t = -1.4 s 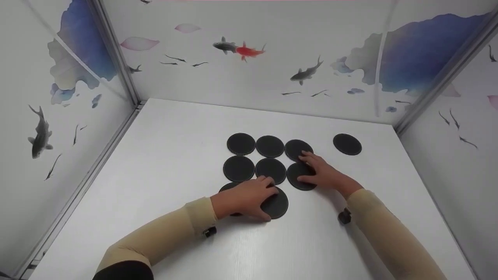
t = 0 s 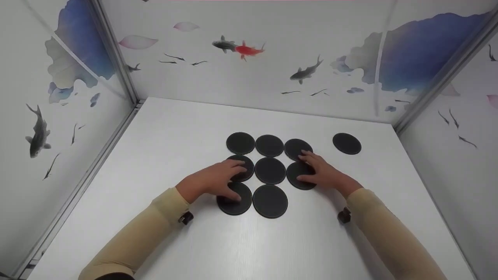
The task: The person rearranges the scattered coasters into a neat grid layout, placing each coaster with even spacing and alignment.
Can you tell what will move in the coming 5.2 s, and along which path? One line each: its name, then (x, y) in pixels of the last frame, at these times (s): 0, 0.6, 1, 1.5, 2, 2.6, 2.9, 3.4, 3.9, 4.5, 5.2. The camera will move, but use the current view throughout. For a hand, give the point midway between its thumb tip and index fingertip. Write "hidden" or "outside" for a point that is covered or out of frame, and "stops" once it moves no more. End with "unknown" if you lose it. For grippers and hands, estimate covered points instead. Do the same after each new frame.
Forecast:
round black coaster: (347, 143) (347, 143) (347, 143) (347, 143) (347, 143) (346, 142) (346, 141) (345, 141) (343, 142) (337, 145) (330, 149)
right hand: (302, 167) (302, 167) (302, 165) (324, 151) (351, 145) (347, 142) (343, 141) (344, 142) (342, 143) (336, 146) (329, 151)

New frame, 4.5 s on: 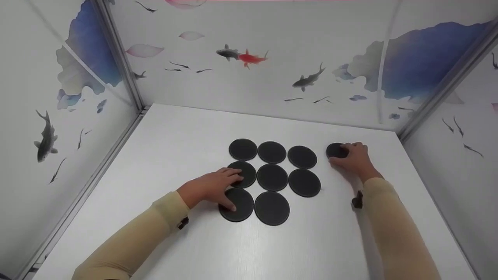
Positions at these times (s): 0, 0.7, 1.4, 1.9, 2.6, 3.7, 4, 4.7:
round black coaster: (339, 152) (332, 156) (323, 169) (318, 183) (311, 196) (307, 211) stops
right hand: (338, 154) (331, 159) (322, 172) (316, 185) (309, 198) (306, 214) stops

